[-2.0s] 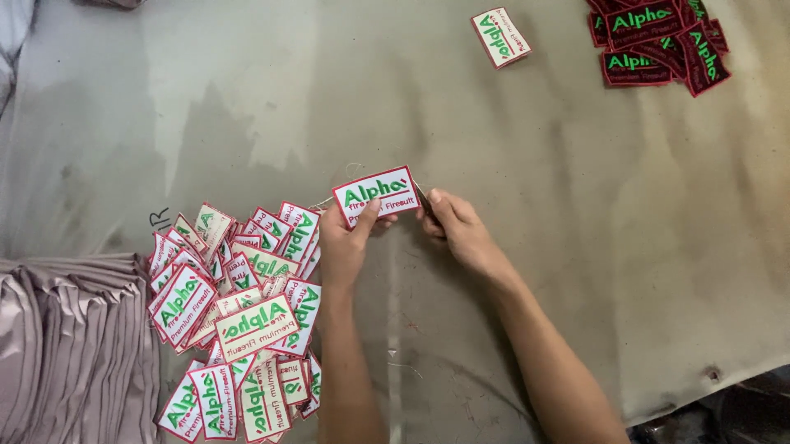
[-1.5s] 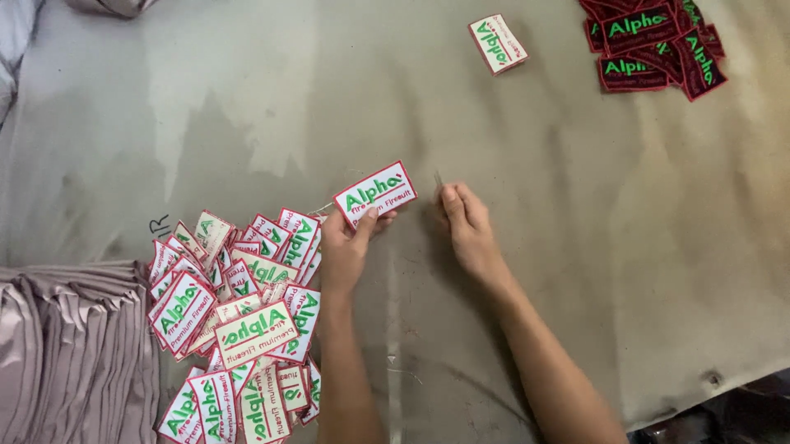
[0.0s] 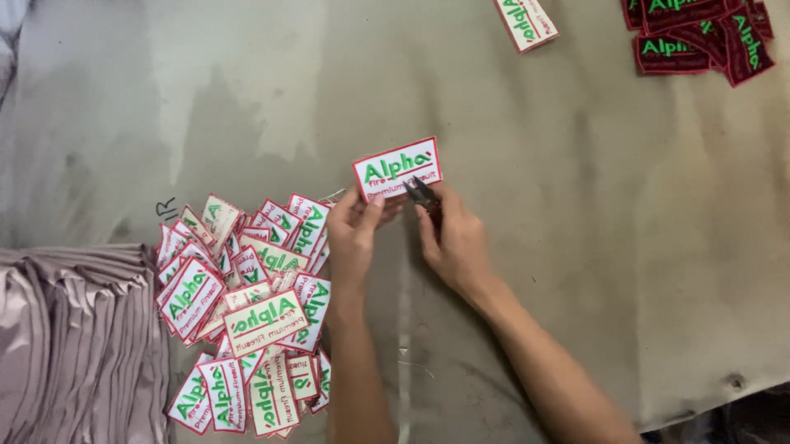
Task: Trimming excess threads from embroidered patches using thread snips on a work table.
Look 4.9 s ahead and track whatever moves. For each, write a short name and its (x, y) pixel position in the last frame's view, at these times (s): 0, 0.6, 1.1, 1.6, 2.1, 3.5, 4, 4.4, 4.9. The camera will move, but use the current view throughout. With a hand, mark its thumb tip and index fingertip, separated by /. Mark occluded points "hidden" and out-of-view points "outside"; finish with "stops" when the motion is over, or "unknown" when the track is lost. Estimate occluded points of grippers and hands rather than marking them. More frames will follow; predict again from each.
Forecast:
white Alpha patch with red border: (397, 170) (434, 173) (463, 33) stops
white Alpha patch with red border: (526, 21) (526, 21) (526, 21) (515, 21) (431, 51) stops
white Alpha patch with red border: hidden hidden hidden hidden hidden (321, 239) (306, 217) (357, 229) (322, 220)
metal thread snips: (422, 195) (494, 172) (542, 94) (540, 33) (487, 55) (304, 200) (320, 173) (407, 186) (382, 185)
left hand: (381, 194)/(383, 177) (404, 209)/(415, 199) (397, 206)/(404, 188) (399, 209)/(404, 191) (400, 206)/(403, 188) (389, 202)/(387, 221) (396, 206)/(399, 221) (404, 215)/(404, 204) (412, 212)/(409, 200)
right hand: (420, 209)/(429, 190) (466, 172)/(462, 177) (537, 88)/(531, 86) (508, 43)/(546, 29) (489, 71)/(488, 49) (307, 223)/(303, 203) (296, 191)/(303, 180) (376, 198)/(378, 187) (354, 191)/(351, 185)

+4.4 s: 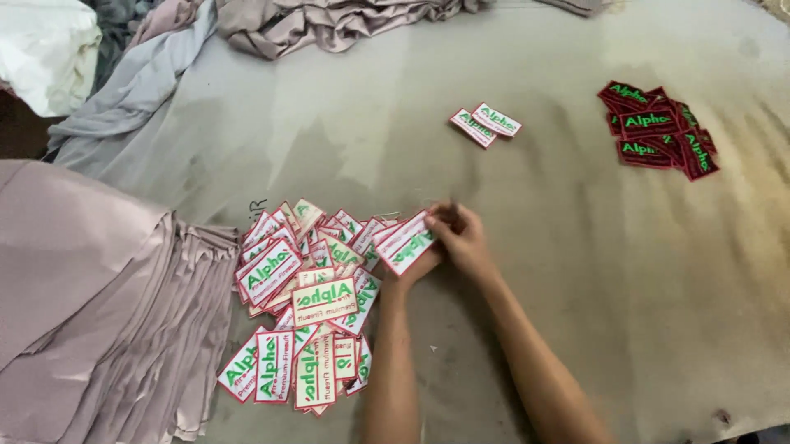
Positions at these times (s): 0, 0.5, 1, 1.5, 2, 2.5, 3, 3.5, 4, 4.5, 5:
white Alpha patch with red border: (406, 243) (387, 225) (430, 199) (449, 196) (451, 200) (458, 210) (455, 201) (451, 198) (468, 201) (472, 209) (458, 207)
metal thread snips: (452, 213) (437, 206) (454, 223) (489, 206) (491, 212) (500, 218) (487, 215) (456, 220) (449, 218) stops
left hand: (445, 238)/(444, 231) (446, 243)/(445, 233) (418, 213)/(413, 208) (421, 206)/(426, 215) (414, 206)/(420, 212) (426, 221)/(430, 227) (421, 205)/(427, 207) (423, 203)/(431, 209) (443, 209)/(448, 216) (446, 213)/(451, 220) (432, 214)/(430, 205)
right hand: (426, 220)/(428, 212) (416, 206)/(414, 202) (424, 226)/(427, 223) (462, 200)/(460, 209) (467, 204)/(461, 215) (473, 215)/(469, 226) (467, 214)/(484, 203) (449, 223)/(457, 203) (446, 225)/(451, 210) (447, 226)/(447, 216) (447, 223)/(456, 214)

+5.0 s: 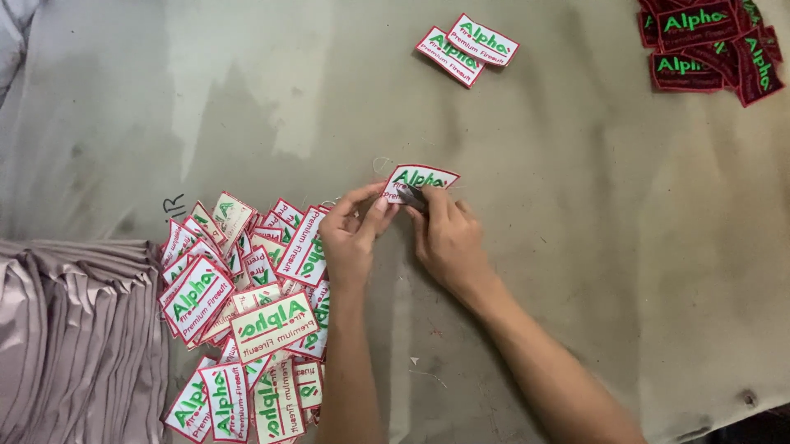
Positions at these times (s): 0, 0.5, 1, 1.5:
left hand: (387, 200)/(385, 185) (400, 208)/(398, 194) (389, 201)/(387, 185) (399, 206)/(393, 189)
right hand: (409, 206)/(420, 191) (415, 205)/(422, 193) (414, 214)/(419, 203) (413, 212)/(416, 208)

